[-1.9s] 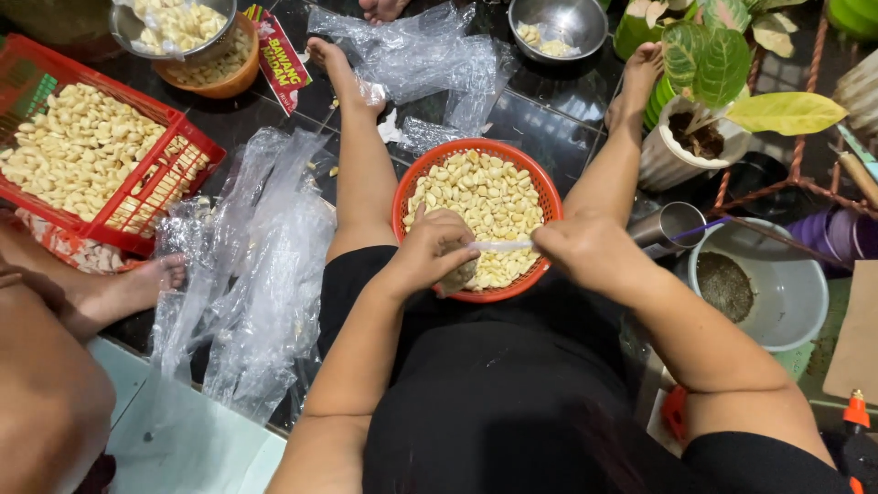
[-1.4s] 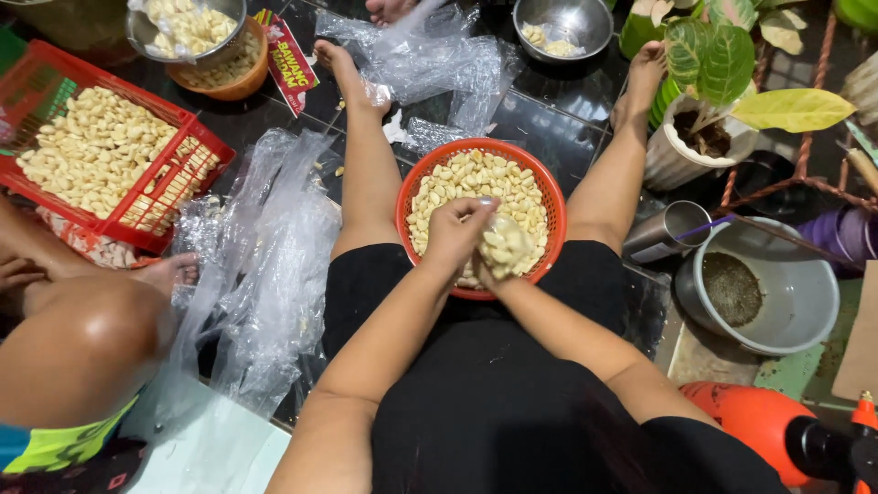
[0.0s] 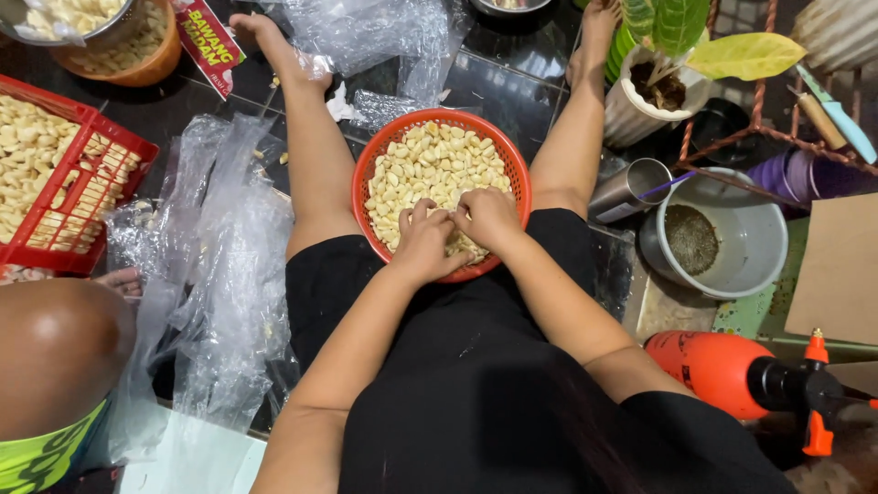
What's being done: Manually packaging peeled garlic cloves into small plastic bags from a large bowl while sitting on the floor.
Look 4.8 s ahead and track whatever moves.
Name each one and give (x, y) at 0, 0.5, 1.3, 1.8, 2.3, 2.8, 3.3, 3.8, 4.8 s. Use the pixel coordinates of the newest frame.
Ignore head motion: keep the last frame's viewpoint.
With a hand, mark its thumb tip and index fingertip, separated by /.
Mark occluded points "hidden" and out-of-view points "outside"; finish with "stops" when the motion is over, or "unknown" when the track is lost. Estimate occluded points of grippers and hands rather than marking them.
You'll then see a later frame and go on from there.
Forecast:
small clear plastic bag of garlic: (462, 243) (470, 241) (470, 228) (459, 238) (455, 240) (490, 130) outside stops
small clear plastic bag: hidden hidden hidden hidden hidden hidden hidden (401, 121) (430, 182)
left hand: (467, 259)/(454, 235) (471, 257)/(465, 224) (494, 256)/(479, 213) (481, 234)/(466, 202) (476, 234)/(467, 204) (404, 211)/(400, 210) (411, 218)/(404, 213) (405, 213)/(401, 210) (390, 205)/(395, 214)
right hand: (458, 214)/(467, 217) (468, 212)/(475, 213) (477, 195)/(478, 197) (451, 215)/(448, 181) (454, 211)/(444, 209) (511, 93)/(508, 100) (482, 76)/(478, 73) (423, 97)/(430, 98) (483, 182)/(487, 158)

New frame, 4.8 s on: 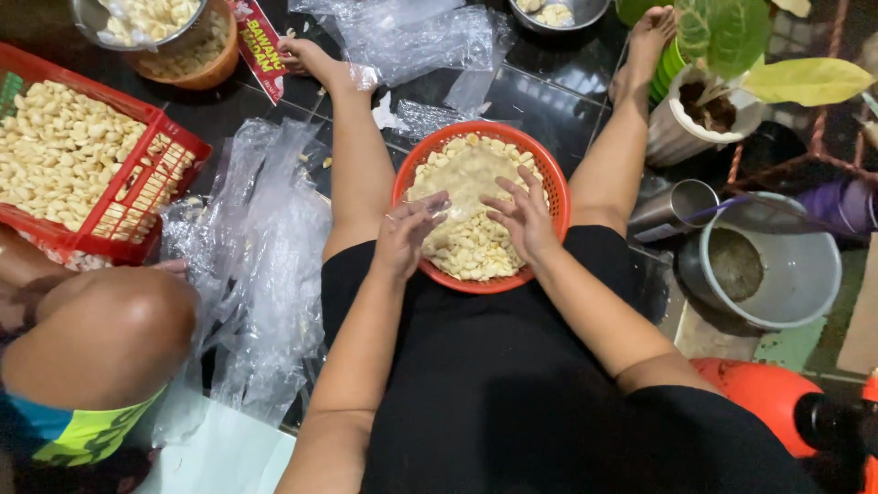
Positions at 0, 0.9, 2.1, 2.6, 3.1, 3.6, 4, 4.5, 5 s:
small clear plastic bag: (464, 189) (471, 203) (463, 201) (446, 211) (445, 219) (449, 225) (471, 220) (468, 224) (443, 213)
left hand: (424, 210)/(428, 219) (500, 235)/(482, 221) (478, 242)/(473, 235) (473, 251)/(467, 249) (473, 257)/(473, 247) (466, 231)/(465, 239) (469, 240)/(463, 236) (476, 246)/(470, 246) (466, 225)/(468, 230)
right hand: (517, 193)/(521, 168) (482, 224)/(501, 236) (485, 224)/(482, 237) (464, 259)/(478, 260) (489, 226)/(495, 220) (483, 231)/(487, 234) (486, 232)/(490, 236) (490, 227)/(494, 238) (482, 251)/(473, 238)

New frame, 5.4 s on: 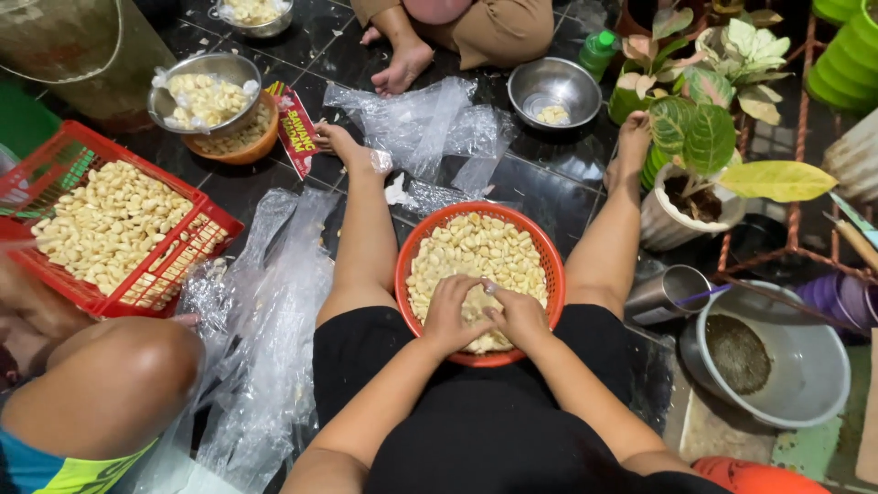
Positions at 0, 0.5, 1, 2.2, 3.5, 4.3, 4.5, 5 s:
small clear plastic bag: (476, 302) (460, 300) (457, 305) (436, 299) (447, 298) (483, 290) (478, 292) (472, 293)
handful of peeled garlic cloves: hidden hidden hidden hidden hidden (505, 249) (498, 249) (477, 268)
left hand: (495, 325)/(482, 282) (471, 295)/(463, 281) (468, 293)/(461, 291) (452, 288)/(440, 280) (459, 289)/(450, 282) (491, 289)/(479, 278) (489, 292)/(476, 280) (486, 297)/(465, 267)
right hand: (491, 314)/(493, 300) (498, 303)/(515, 268) (470, 344)/(486, 303) (441, 337)/(438, 316) (448, 304)/(461, 300) (515, 227)/(505, 224) (494, 236)/(489, 230) (468, 257)/(465, 248)

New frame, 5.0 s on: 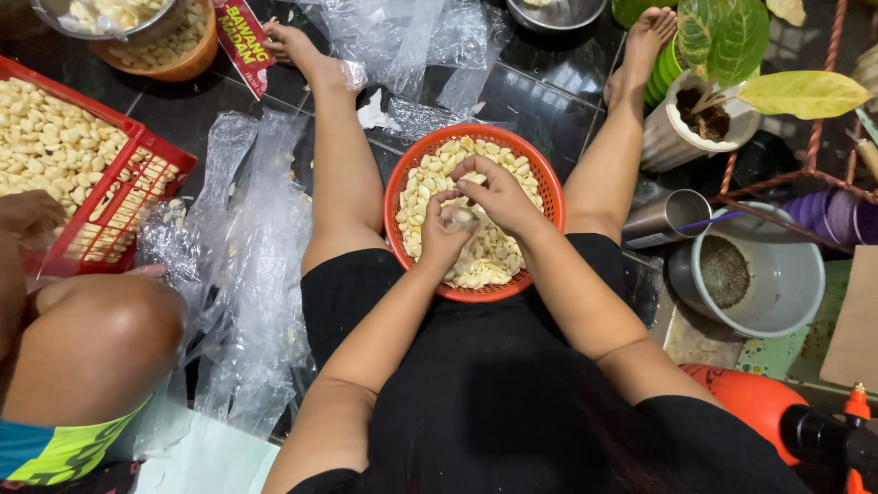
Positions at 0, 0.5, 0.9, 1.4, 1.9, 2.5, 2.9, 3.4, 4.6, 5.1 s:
handful of peeled garlic cloves: hidden hidden hidden hidden hidden hidden (501, 178) (505, 171) (461, 209) hidden
left hand: (477, 226)/(454, 194) (473, 224)/(445, 190) (464, 221)/(437, 191) (466, 223)/(438, 188) (469, 222)/(438, 189) (464, 222)/(436, 191) (464, 221)/(435, 189) (474, 226)/(447, 194) stops
right hand: (460, 184)/(455, 173) (462, 213)/(461, 201) (493, 151)/(480, 148) (459, 189)/(459, 148) (462, 199)/(465, 177) (471, 191)/(479, 184) (491, 176)/(493, 168) (522, 146)/(511, 146) (453, 205)/(448, 203) (476, 176)/(470, 171)

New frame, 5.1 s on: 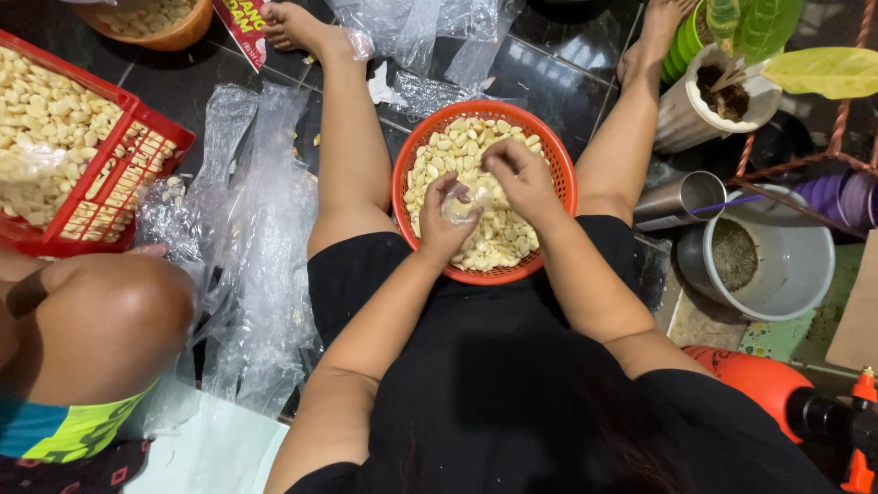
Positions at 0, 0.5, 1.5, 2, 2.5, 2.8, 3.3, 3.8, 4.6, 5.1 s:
small clear plastic bag: (468, 211) (477, 188) (478, 171) (471, 179) (475, 173) (464, 182) (486, 202) (483, 248) (515, 249) (460, 170)
left hand: (480, 210)/(453, 175) (482, 177)/(492, 149) (468, 144)/(459, 137) (449, 146)/(451, 137) (459, 148)/(465, 141) (465, 152)/(424, 112) (496, 212)/(499, 211) (492, 230)/(488, 234) (505, 257)/(504, 265) (482, 136)/(475, 141)
right hand: (489, 162)/(482, 156) (473, 161)/(465, 144) (494, 147)/(493, 141) (499, 145)/(502, 136) (473, 204)/(477, 123) (473, 154)/(462, 152) (510, 159)/(482, 150) (499, 214)/(467, 203) (599, 212)/(608, 203) (449, 196)/(442, 201)

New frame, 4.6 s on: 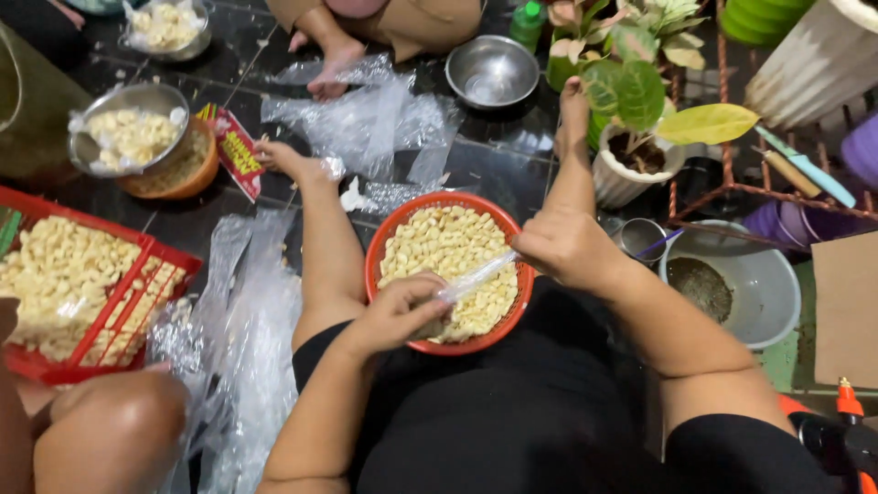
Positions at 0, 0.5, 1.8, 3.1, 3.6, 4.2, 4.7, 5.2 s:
small clear plastic bag: (453, 299) (423, 249) (465, 289) (466, 295) (458, 302) (483, 244) (524, 84) (490, 86)
left hand: (446, 308)/(448, 316) (434, 219)/(430, 223) (473, 306)/(463, 283) (483, 312)/(473, 273) (483, 314)/(471, 275) (429, 293)/(425, 282) (434, 304)/(432, 297) (424, 297)/(422, 290)
right hand: (510, 257)/(520, 249) (419, 274)/(414, 279) (458, 272)/(472, 269) (462, 286)/(449, 248) (458, 275)/(442, 272) (488, 219)/(488, 219) (562, 76)/(559, 80) (445, 170)/(443, 165)

